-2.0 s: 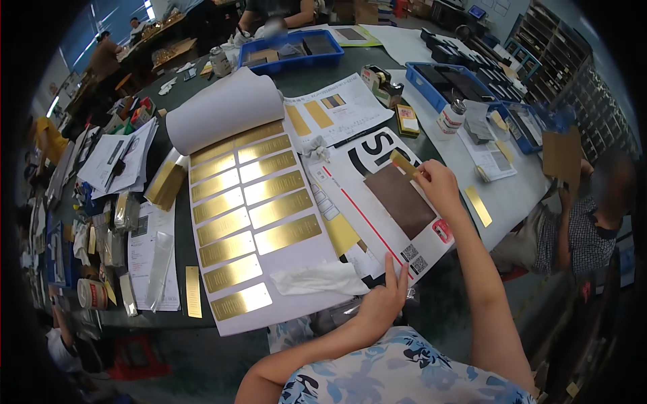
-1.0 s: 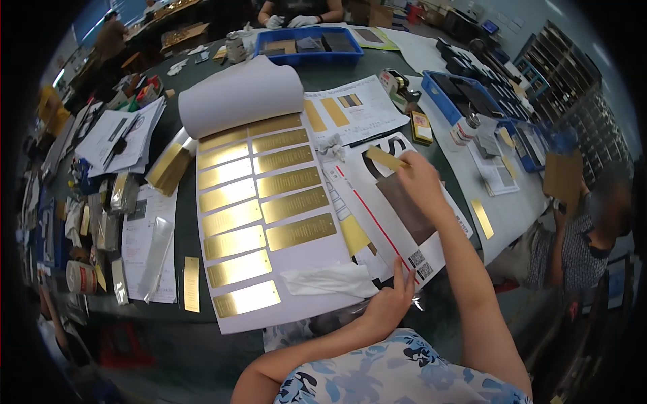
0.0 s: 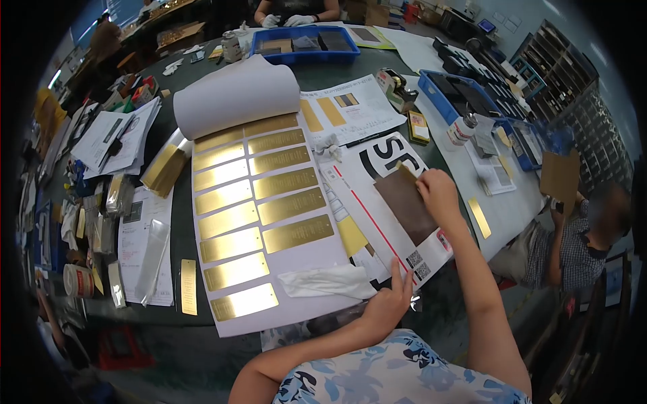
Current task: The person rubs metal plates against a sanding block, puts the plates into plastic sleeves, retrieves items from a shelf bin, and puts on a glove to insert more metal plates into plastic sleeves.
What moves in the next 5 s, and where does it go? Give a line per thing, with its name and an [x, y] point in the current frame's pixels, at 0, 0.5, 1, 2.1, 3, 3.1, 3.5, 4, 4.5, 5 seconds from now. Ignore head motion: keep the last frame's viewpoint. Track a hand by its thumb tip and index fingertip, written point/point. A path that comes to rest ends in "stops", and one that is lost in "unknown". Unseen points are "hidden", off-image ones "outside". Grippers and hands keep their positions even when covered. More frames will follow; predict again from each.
gold metal plate: [409, 177] [402, 193] [372, 217] [318, 268] [384, 246] [386, 252] [390, 248] [423, 239] [413, 206] [410, 230]
clear plastic sleeve: [413, 302] [413, 301] [338, 290] [267, 284] [278, 283] [292, 277] [315, 280] [346, 266] [416, 305] [417, 310]
left hand: [396, 292]/[408, 271] [396, 293]/[409, 271] [368, 281]/[363, 274] [287, 277]/[288, 270] [298, 275]/[313, 269] [315, 273]/[327, 273] [350, 279]/[350, 282] [384, 272]/[386, 273] [398, 300]/[415, 278] [401, 296]/[413, 276]
right hand: [420, 182]/[424, 183] [413, 204]/[417, 202] [394, 215]/[391, 212] [337, 280]/[346, 269] [354, 296]/[345, 251] [361, 303]/[352, 256] [380, 274]/[366, 253] [417, 256]/[406, 257] [417, 207]/[412, 193] [415, 233]/[404, 218]

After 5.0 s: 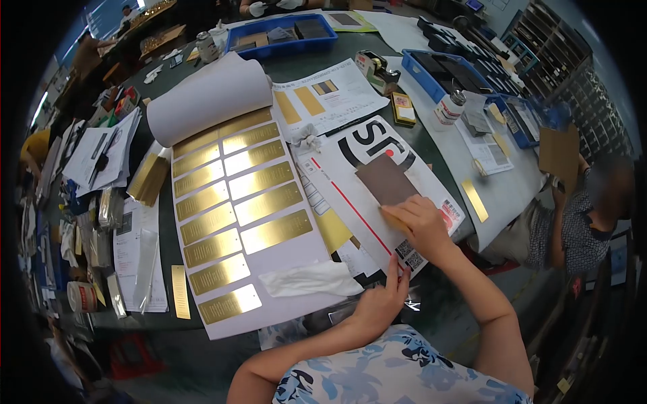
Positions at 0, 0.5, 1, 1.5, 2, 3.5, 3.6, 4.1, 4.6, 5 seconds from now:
gold metal plate: [396, 219] [396, 215] [442, 219] [436, 237] [434, 239] [359, 257] [357, 258] [358, 250] [333, 255] [318, 275]
clear plastic sleeve: [409, 303] [408, 302] [409, 290] [361, 257] [362, 259] [303, 272] [302, 273] [266, 285] [242, 298] [254, 292]
left hand: [392, 290]/[404, 268] [393, 288]/[403, 269] [415, 289]/[411, 270] [391, 249]/[391, 255] [398, 259]/[399, 265] [320, 277]/[332, 271] [319, 279]/[331, 273] [295, 282]/[294, 271] [270, 290]/[279, 289] [286, 295]/[284, 281]
right hand: [402, 222]/[389, 207] [407, 214]/[398, 196] [428, 235]/[424, 232] [430, 254]/[420, 256] [435, 244]/[420, 246] [409, 240]/[398, 227] [403, 243]/[396, 230] [404, 236]/[397, 225] [391, 242]/[385, 210] [367, 251]/[350, 228]

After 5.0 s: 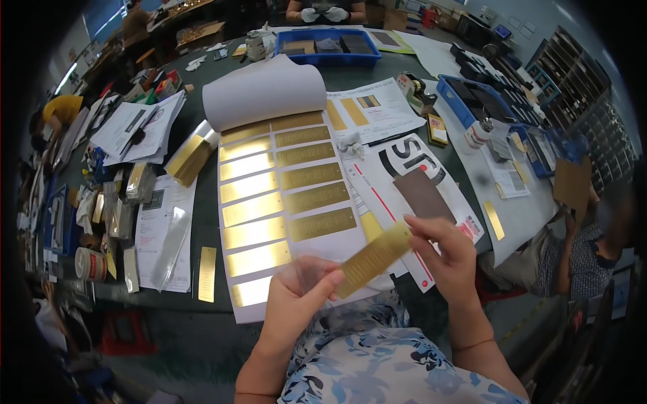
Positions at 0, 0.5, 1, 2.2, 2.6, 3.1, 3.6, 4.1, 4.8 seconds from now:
gold metal plate: [372, 260] [421, 228] [409, 241] [436, 225] [437, 234] [448, 232] [465, 230] [375, 303] [365, 285]
clear plastic sleeve: [306, 273] [335, 261] [334, 266] [424, 307] [423, 309] [423, 307] [426, 307] [322, 299] [328, 307]
left hand: [340, 277]/[336, 265] [377, 269]/[366, 249] [373, 266]/[365, 262] [402, 304]/[419, 279] [402, 303]/[419, 278] [401, 303]/[419, 278] [403, 304]/[420, 279] [316, 297]/[319, 276] [353, 310]/[354, 294]
right hand: [415, 242]/[407, 219] [425, 240]/[414, 236] [414, 250]/[402, 249] [448, 229]/[442, 215] [450, 237]/[441, 223] [447, 234]/[446, 220] [464, 241]/[462, 235] [384, 301]/[367, 291] [387, 291]/[360, 282]

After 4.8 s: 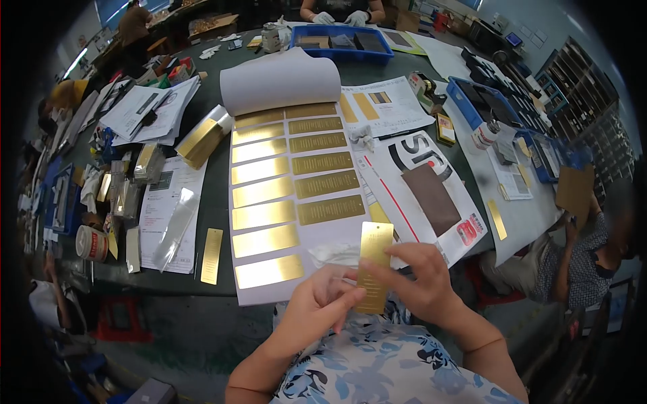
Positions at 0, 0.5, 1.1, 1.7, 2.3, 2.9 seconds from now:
gold metal plate: [374, 268] [379, 242] [339, 239] [332, 276] [302, 286] [198, 271]
clear plastic sleeve: [336, 288] [286, 272] [274, 273] [293, 279] [283, 274] hidden
left hand: [361, 291]/[362, 277] [304, 270]/[312, 263] [301, 270]/[308, 265] [312, 289]/[312, 282] [292, 292]/[290, 277] [176, 243]/[177, 243]
right hand: [395, 275]/[370, 263] [405, 224]/[409, 199] [364, 233]/[373, 196] [349, 277]/[351, 243] [340, 260]/[337, 239] [326, 262]/[317, 236]

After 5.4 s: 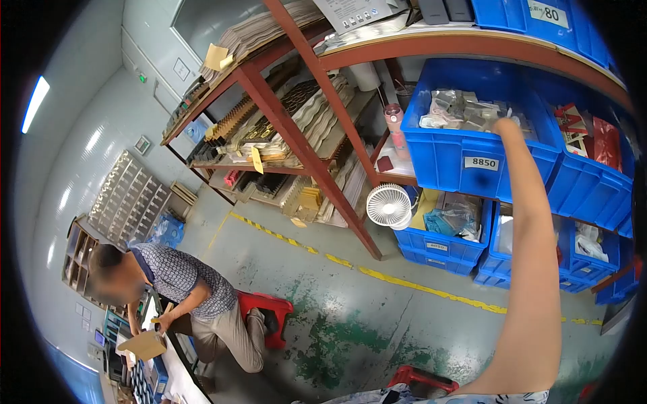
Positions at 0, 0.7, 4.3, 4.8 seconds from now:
right hand: [482, 123]/[485, 120] [509, 123]/[511, 120] unknown

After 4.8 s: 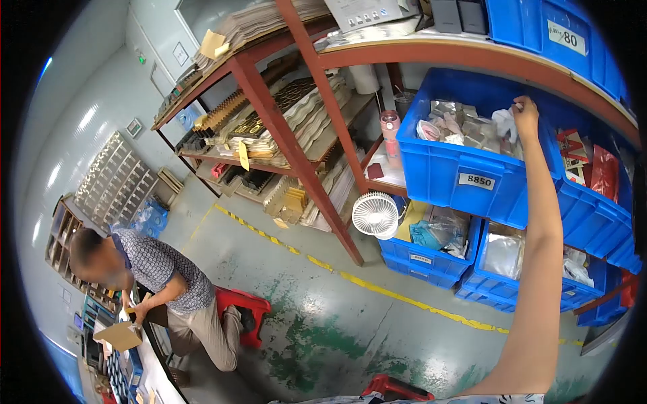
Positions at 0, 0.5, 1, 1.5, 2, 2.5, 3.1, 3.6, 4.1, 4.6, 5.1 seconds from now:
white cotton glove: hidden [391, 196] outside hidden hidden hidden hidden hidden hidden hidden hidden

